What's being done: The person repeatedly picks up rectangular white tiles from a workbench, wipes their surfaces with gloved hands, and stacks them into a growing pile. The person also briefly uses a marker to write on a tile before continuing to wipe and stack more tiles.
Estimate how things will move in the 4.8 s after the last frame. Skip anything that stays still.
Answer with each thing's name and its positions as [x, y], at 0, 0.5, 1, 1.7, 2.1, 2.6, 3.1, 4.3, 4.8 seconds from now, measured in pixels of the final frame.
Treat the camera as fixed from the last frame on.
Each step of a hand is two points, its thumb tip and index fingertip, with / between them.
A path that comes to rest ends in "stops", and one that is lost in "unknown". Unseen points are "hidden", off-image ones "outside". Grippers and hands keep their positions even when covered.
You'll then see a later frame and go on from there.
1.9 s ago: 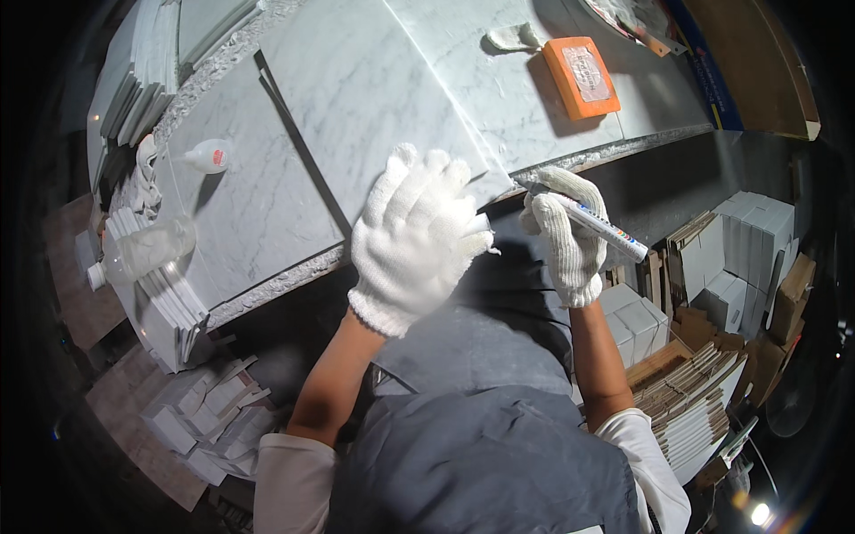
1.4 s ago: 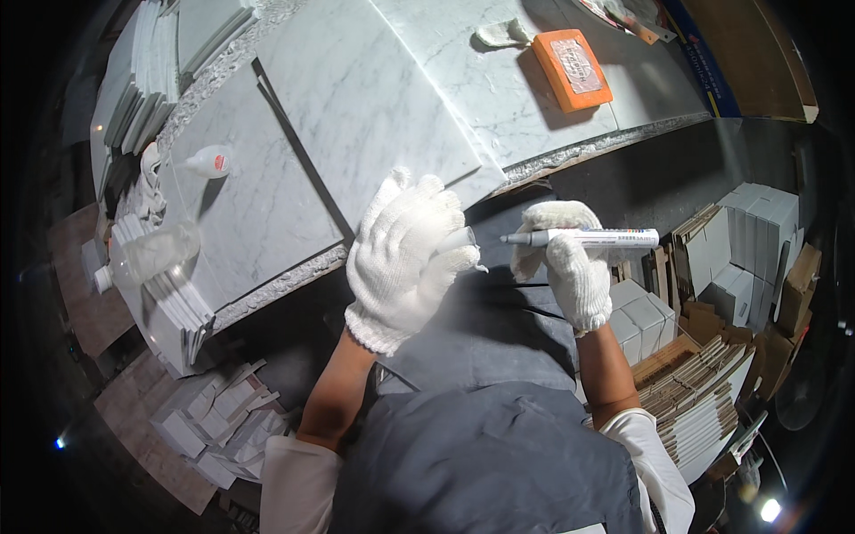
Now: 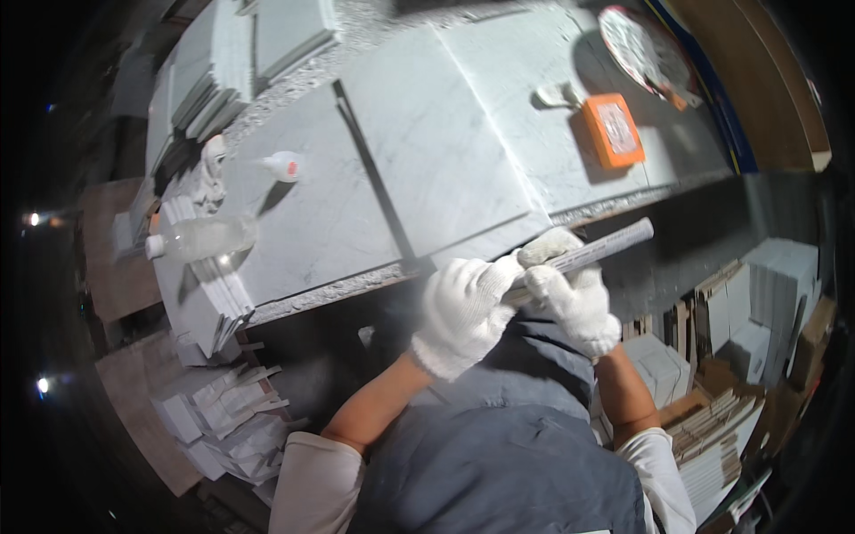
white paint marker: [585, 254] [478, 73] stops
white marble tile: [430, 147] [430, 147] [434, 133] [427, 130] [352, 144] [175, 62] [199, 53] [186, 51] [186, 51]
left hand: [518, 298]/[523, 258] [416, 245]/[399, 226] [415, 217]/[402, 210] [412, 186]/[403, 182] [280, 180]/[305, 176] [140, 91]/[148, 96] [170, 78]/[177, 86] [412, 71]/[376, 43] [478, 123]/[469, 78]
right hand: [527, 269]/[525, 257] [521, 125]/[537, 99] [504, 191]/[521, 167] [494, 190]/[514, 181] [474, 167]/[474, 134] [401, 150]/[395, 120] [400, 148]/[391, 120] [586, 260]/[583, 241] [509, 164]/[508, 130]

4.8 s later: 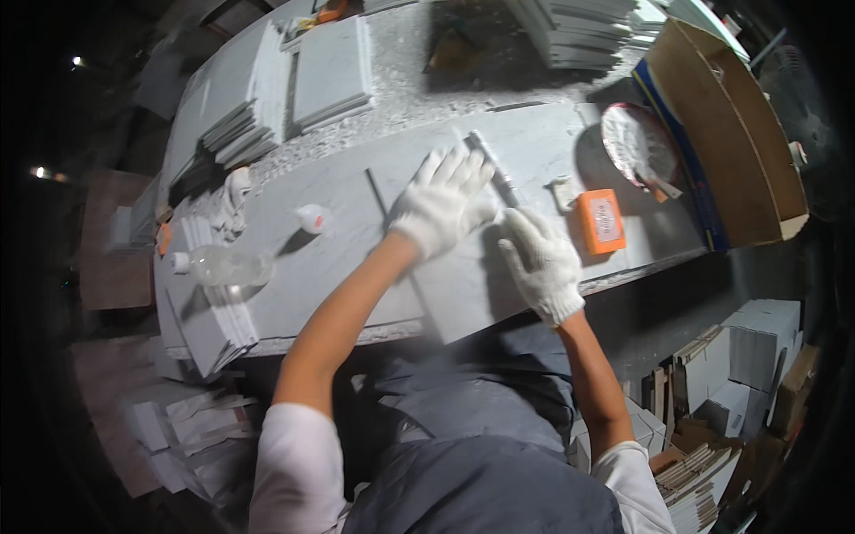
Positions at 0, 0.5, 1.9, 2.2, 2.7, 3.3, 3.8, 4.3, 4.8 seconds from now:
small white cloth piece: [564, 194] [564, 194] [564, 194] [564, 194] [564, 194] [564, 194] [564, 194] [564, 190] [476, 193]
left hand: [487, 205]/[483, 162] [501, 268]/[493, 219] [509, 282]/[504, 227] [496, 280]/[490, 222] [523, 353]/[530, 289] [487, 242]/[474, 189] [475, 316]/[466, 283] [475, 334]/[471, 304] [499, 330]/[514, 305]
right hand: [510, 245]/[512, 216] [574, 321]/[574, 304] [569, 313]/[571, 294] [571, 311]/[575, 293] [544, 321]/[548, 297] [513, 353]/[519, 323] [568, 302]/[569, 280] [573, 226]/[576, 201] [498, 229]/[492, 209]

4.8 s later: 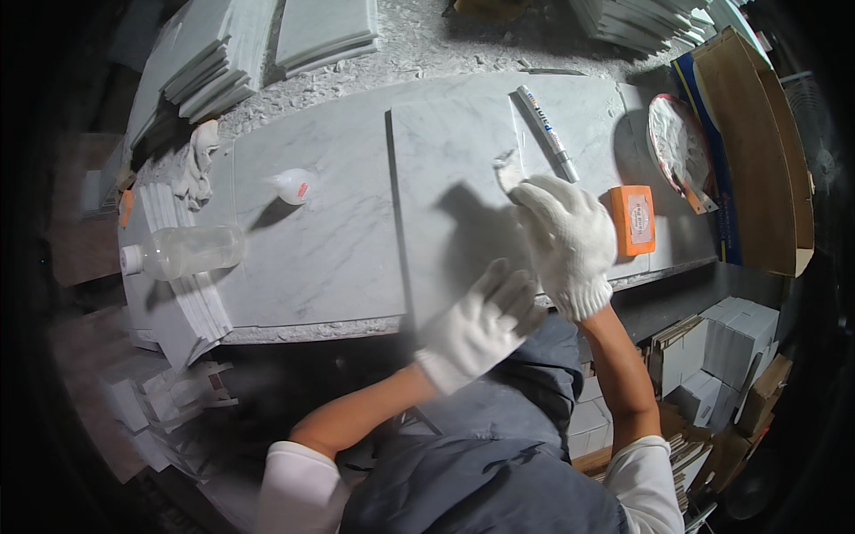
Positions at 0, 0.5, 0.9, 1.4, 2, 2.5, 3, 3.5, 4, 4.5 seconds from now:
small white cloth piece: [509, 171] [486, 160] [483, 181] [482, 181] [433, 150] [428, 158] [417, 176] [436, 222] [432, 229] [429, 251]
left hand: [511, 325]/[531, 299] [523, 318]/[544, 289] [532, 322]/[550, 295] [537, 321]/[549, 300] [534, 330]/[536, 314] [538, 325]/[543, 310] [538, 327]/[538, 318] [536, 325]/[534, 309] [536, 333]/[545, 318] [532, 363]/[543, 355]
right hand: [527, 215]/[525, 192] [500, 174]/[495, 154] [501, 194]/[501, 182] [502, 194]/[495, 175] [450, 167]/[452, 160] [447, 172]/[457, 160] [434, 186]/[437, 184] [454, 226]/[459, 214] [456, 231]/[464, 216] [468, 263]/[469, 250]

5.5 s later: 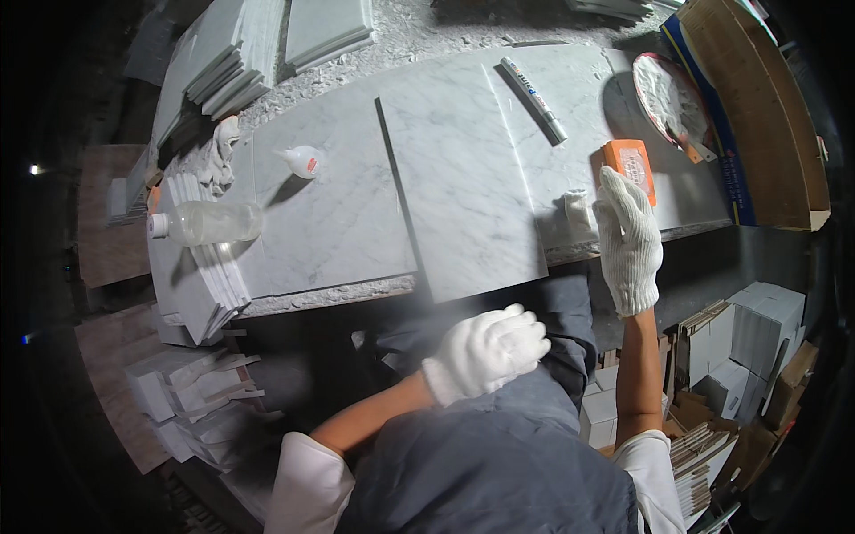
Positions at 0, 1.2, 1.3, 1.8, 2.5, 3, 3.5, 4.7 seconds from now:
white marble tile: [461, 184] [460, 178] [460, 178] [499, 147] outside outside outside outside
left hand: [521, 338]/[525, 338] [429, 292]/[447, 304] [428, 291]/[447, 304] [407, 265]/[414, 262] [462, 102]/[458, 67] [466, 123]/[457, 92] [465, 122]/[458, 92] [470, 111]/[461, 84]
right hand: [604, 210]/[605, 178] [547, 262]/[517, 265] [554, 264]/[512, 264] [530, 245]/[522, 230] outside outside outside outside

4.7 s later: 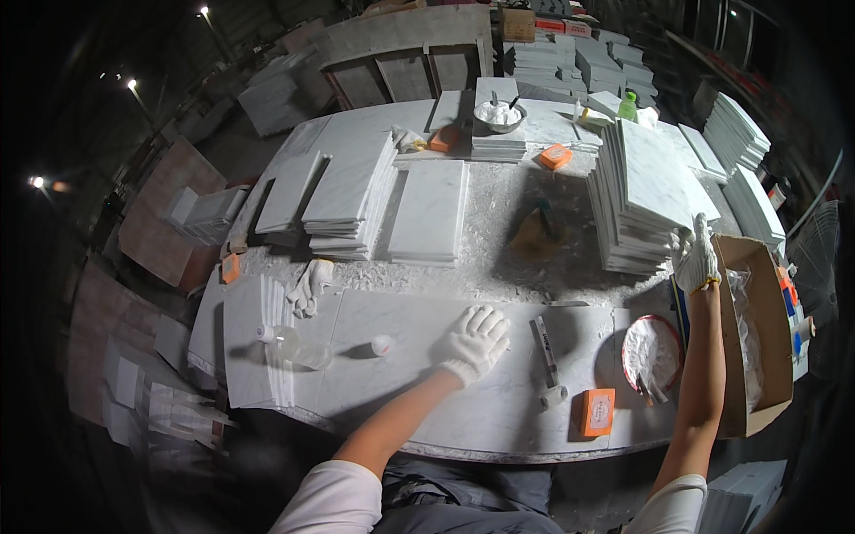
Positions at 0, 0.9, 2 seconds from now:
white marble tile: [661, 174] [645, 170] [449, 162]
right hand: [698, 216]/[683, 222] [668, 212]/[658, 219] [489, 172]/[477, 182]

